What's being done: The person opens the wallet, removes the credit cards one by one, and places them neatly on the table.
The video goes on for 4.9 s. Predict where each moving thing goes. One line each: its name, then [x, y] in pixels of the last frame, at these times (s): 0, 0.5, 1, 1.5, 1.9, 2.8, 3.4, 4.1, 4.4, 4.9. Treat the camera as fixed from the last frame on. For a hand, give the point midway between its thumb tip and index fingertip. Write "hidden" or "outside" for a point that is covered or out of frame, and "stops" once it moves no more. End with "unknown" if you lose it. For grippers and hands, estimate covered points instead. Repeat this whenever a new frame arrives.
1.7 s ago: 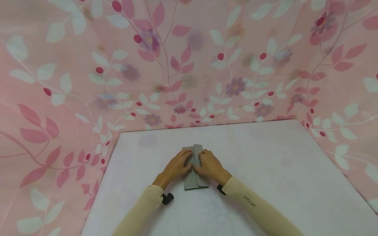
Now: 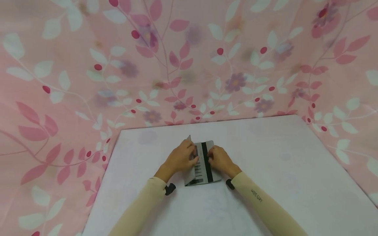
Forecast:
gray wallet: [200, 164] [190, 164] stops
blue credit card: hidden hidden hidden hidden hidden hidden [222, 149] [234, 152] stops
left hand: [194, 157] [166, 163] [167, 156] stops
right hand: [208, 158] [207, 158] [201, 156] [202, 154] [200, 156] [201, 153] [227, 145] [238, 147] [238, 148] [230, 143]

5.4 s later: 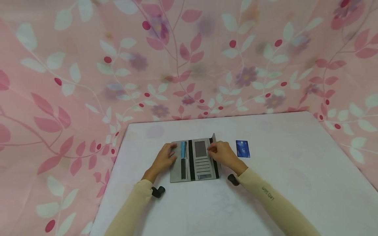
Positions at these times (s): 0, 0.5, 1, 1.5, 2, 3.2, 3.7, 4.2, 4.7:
right hand: [208, 152] [212, 153] [207, 152] [206, 155] [209, 156] [254, 141] [259, 142] [256, 142] [250, 142]

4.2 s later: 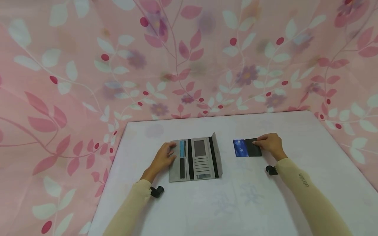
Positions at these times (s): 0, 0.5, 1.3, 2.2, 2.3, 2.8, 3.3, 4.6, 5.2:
gray wallet: [195, 159] [195, 159] [196, 156] [198, 152] stops
black VIP card: [204, 176] [204, 176] [211, 167] [216, 145] [216, 145] [216, 145] [216, 144] [222, 145] [221, 145]
black VIP card: [182, 168] [182, 168] [189, 168] [208, 161] stops
left hand: [174, 151] [174, 151] [173, 150] [182, 156] stops
right hand: [256, 142] [250, 142] [222, 153] [218, 139] [218, 140] [216, 139] [215, 140] [222, 139] [219, 141]

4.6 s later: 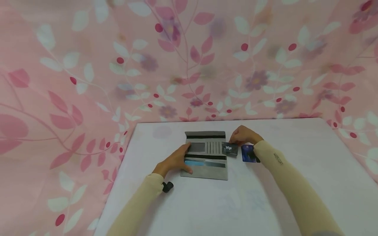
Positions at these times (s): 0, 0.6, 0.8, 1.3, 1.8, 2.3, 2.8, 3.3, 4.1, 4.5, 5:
black VIP card: [230, 149] [229, 149] [231, 150] [257, 144] [277, 151] [275, 153] [274, 153] stops
right hand: [230, 143] [227, 144] [229, 144] [261, 140] [282, 148] [280, 151] [279, 153] [273, 148] [211, 159] stops

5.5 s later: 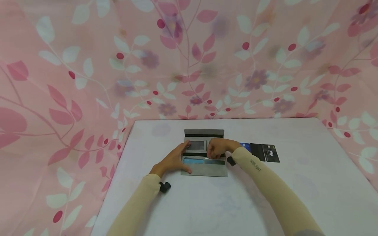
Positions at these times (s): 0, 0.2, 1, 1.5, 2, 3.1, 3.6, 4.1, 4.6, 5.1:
white patterned card: hidden hidden [214, 157] [214, 156] [215, 149] [284, 151] [282, 153] stops
right hand: [209, 159] [210, 159] [208, 156] [211, 155] [216, 144] [289, 148] [287, 152] [287, 152] [285, 154] [239, 147]

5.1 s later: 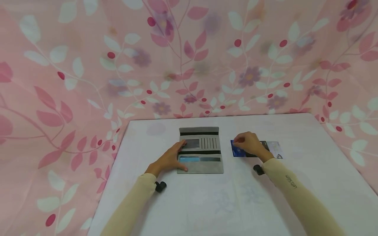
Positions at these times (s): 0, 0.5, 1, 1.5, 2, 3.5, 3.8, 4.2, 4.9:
black VIP card: [210, 159] [210, 159] [210, 159] [210, 159] [211, 159] [215, 145] [233, 140] [267, 140] [291, 150]
right hand: [234, 144] [209, 156] [207, 157] [207, 157] [207, 158] [216, 138] [236, 135] [272, 136] [297, 147]

